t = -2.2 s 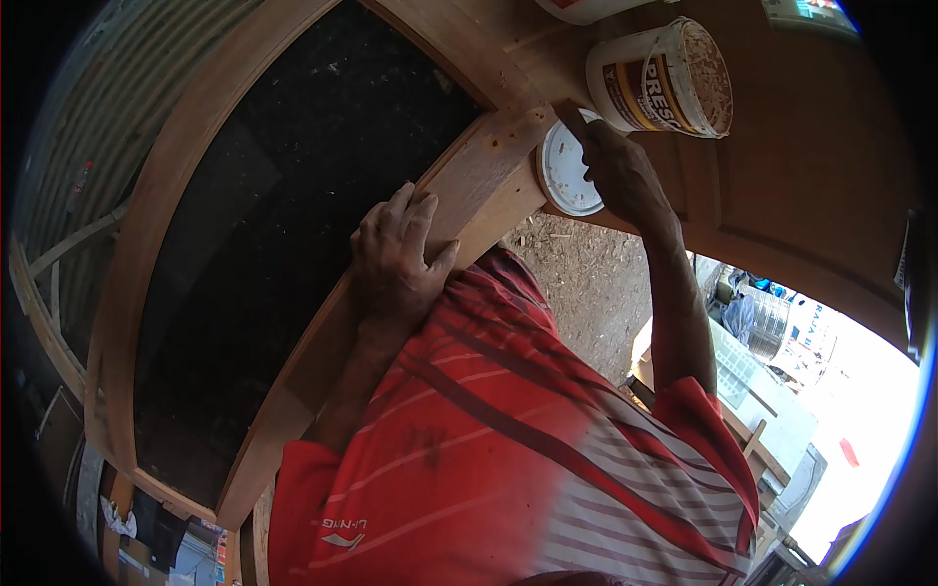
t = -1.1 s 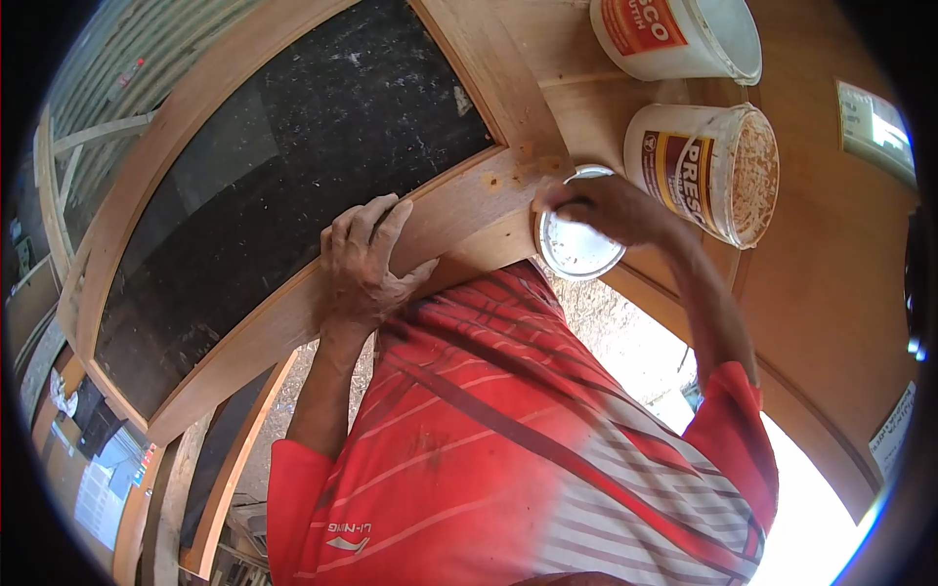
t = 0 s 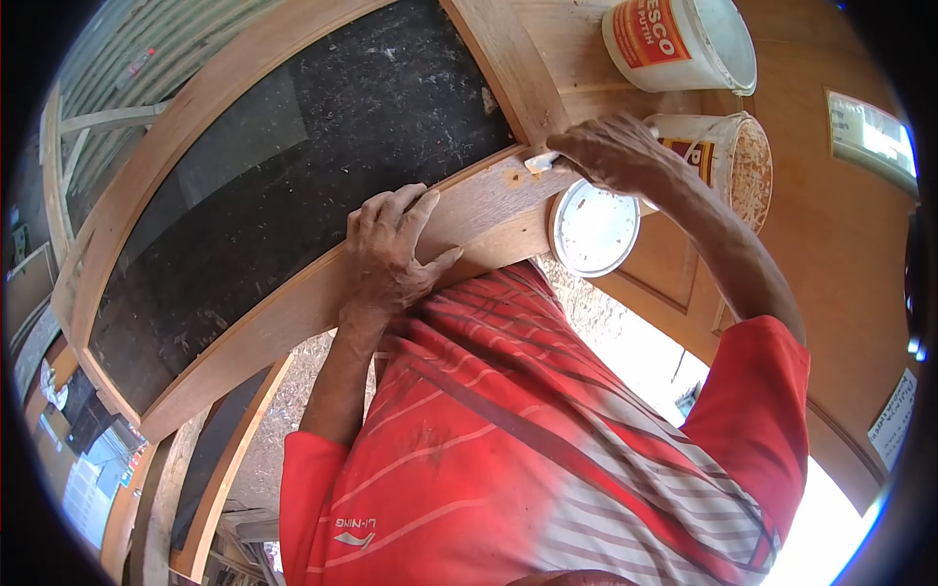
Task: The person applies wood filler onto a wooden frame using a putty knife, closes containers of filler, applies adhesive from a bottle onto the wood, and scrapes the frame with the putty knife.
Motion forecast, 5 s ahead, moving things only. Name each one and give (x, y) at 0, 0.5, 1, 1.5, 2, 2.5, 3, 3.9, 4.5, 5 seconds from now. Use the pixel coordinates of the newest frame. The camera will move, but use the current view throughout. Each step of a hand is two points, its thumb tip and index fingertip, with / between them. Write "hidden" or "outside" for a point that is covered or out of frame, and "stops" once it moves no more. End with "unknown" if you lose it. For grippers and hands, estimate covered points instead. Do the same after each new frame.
putty knife with wooden handle: (547, 161) (543, 171) (605, 127) stops
left hand: (449, 251)/(433, 193) (453, 253)/(436, 196) (469, 256)/(440, 189) (476, 246)/(426, 192) (246, 385)/(217, 398) (199, 383)/(173, 399) (201, 372)/(202, 407) (221, 393)/(212, 388) (492, 326)/(476, 310) (587, 267)/(567, 265)
right hand: (557, 164)/(566, 158) (562, 190)/(564, 181) (626, 163)/(635, 120) (578, 216)/(593, 179) (542, 188)/(567, 144) (534, 172)/(569, 162) (524, 193)/(539, 163) (534, 276)/(565, 228) (575, 260)/(586, 226) (809, 213)/(807, 181)

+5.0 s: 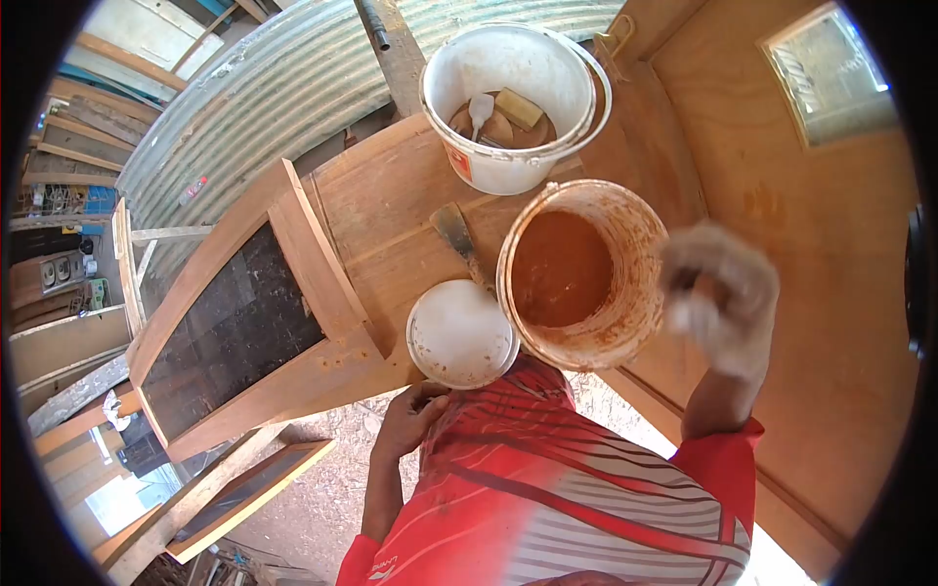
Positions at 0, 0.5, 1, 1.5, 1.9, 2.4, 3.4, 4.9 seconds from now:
round white bucket lid: (462, 334) (462, 334) (469, 335) (444, 394) (607, 278) (598, 266) (598, 269) (304, 185)
wood filler bucket with maroon and yellow label: (580, 274) (583, 275) (570, 279) (570, 279) (570, 279) (535, 318) (535, 312) (332, 262)
left hand: (447, 397)/(446, 392) (454, 362)/(434, 336) (412, 312)/(407, 303) (383, 363)/(382, 362) (519, 288)/(496, 288) (516, 278)/(496, 271) (520, 243)/(525, 199) (226, 206)/(244, 203)
right hand: (657, 312)/(657, 249) (668, 214)/(646, 221) (528, 370)/(522, 369) (459, 461)/(455, 413) (672, 279)/(688, 240) (673, 260)/(675, 230) (681, 257)/(658, 233) (517, 180)/(517, 158)

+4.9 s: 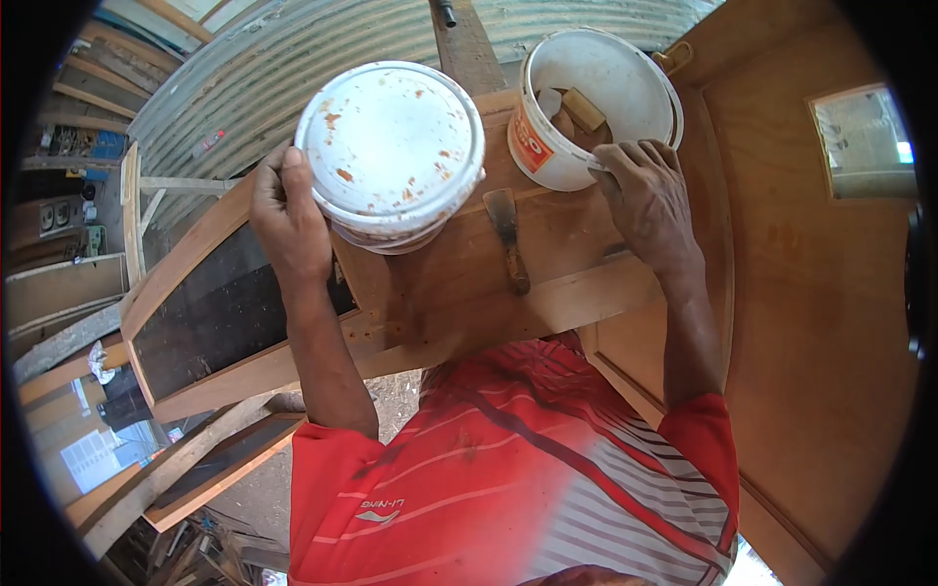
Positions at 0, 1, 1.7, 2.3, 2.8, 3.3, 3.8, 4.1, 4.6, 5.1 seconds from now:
round white bucket lid: (390, 142) (503, 80) stops
wood filler bucket with maroon and yellow label: (390, 229) (498, 129) stops
white Presco bucket with orange-red label: (594, 111) (614, 234) stops
left hand: (292, 150)/(308, 151) (409, 174)/(406, 161) (334, 353)/(323, 349) (317, 333)/(303, 328) (320, 345)/(310, 341) (320, 345)/(310, 341) (329, 349)/(316, 343) (348, 363)/(330, 348) (352, 363)/(326, 341) (353, 364)/(325, 340)
right hand: (597, 180)/(600, 160) (594, 288)/(586, 287) (589, 276)/(588, 273) (617, 272)/(606, 255) (351, 344)/(350, 336) (355, 352)/(340, 340) (369, 354)/(348, 336) (371, 361)/(349, 340) (371, 356)/(347, 335) (362, 365)/(349, 337)

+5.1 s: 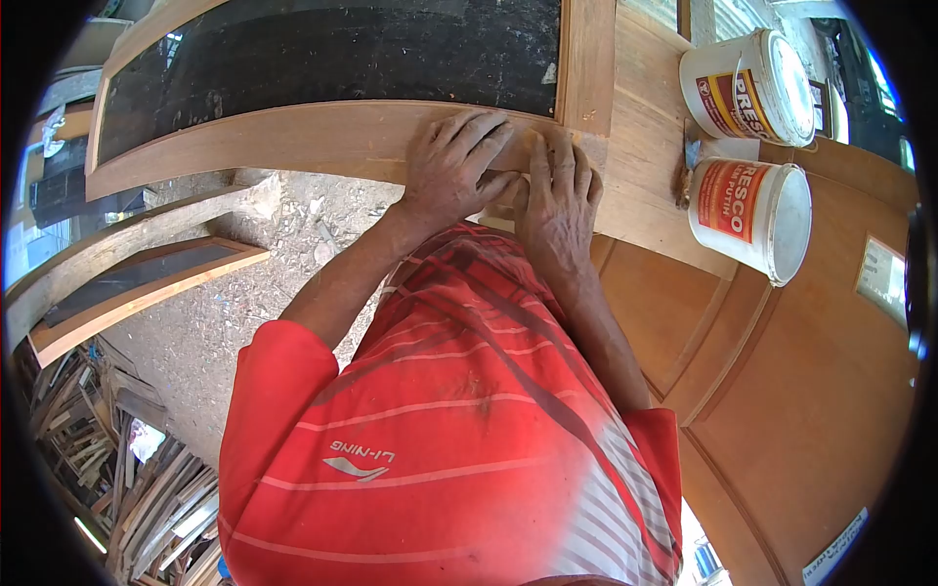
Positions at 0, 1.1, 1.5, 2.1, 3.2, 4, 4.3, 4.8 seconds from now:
right hand: (525, 182)/(543, 142) (511, 195)/(545, 149) (506, 179)/(537, 135) (498, 188)/(553, 142) (522, 198)/(572, 157) (539, 211)/(589, 173) (551, 198)/(600, 161) (555, 204)/(595, 159)

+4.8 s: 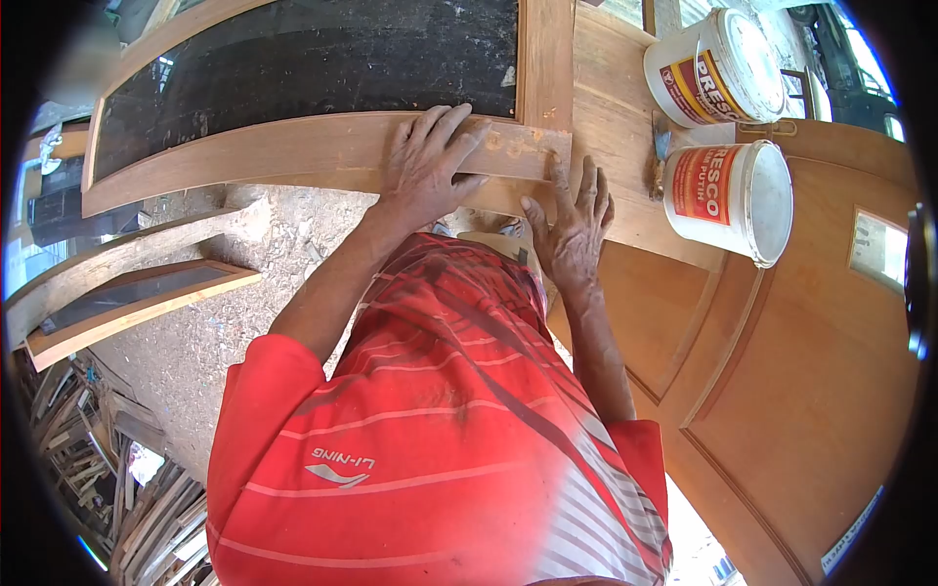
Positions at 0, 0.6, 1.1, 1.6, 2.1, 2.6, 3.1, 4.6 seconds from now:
right hand: (522, 202)/(558, 154) (539, 222)/(554, 164) (546, 214)/(557, 157) (520, 182)/(540, 132) (537, 198)/(577, 147) (519, 200)/(552, 146) (525, 214)/(553, 153) (472, 186)/(521, 136)

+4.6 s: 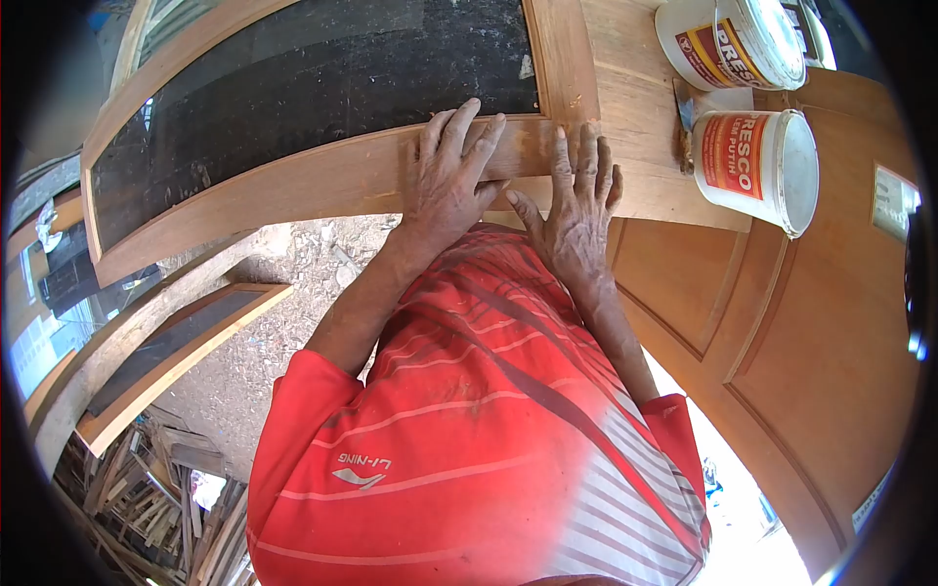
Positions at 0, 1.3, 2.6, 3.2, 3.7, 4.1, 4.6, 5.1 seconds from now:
left hand: (502, 183)/(503, 119) (496, 181)/(500, 125) (507, 181)/(494, 117) (506, 182)/(495, 119) (515, 180)/(498, 118) (509, 178)/(495, 117) (524, 179)/(500, 117) (517, 183)/(488, 119)
right hand: (510, 194)/(552, 135) (550, 188)/(601, 142) (596, 188)/(631, 155) (580, 186)/(621, 153) (572, 181)/(602, 135) (722, 196)/(734, 185) (763, 171)/(762, 172) (763, 165)/(761, 164)

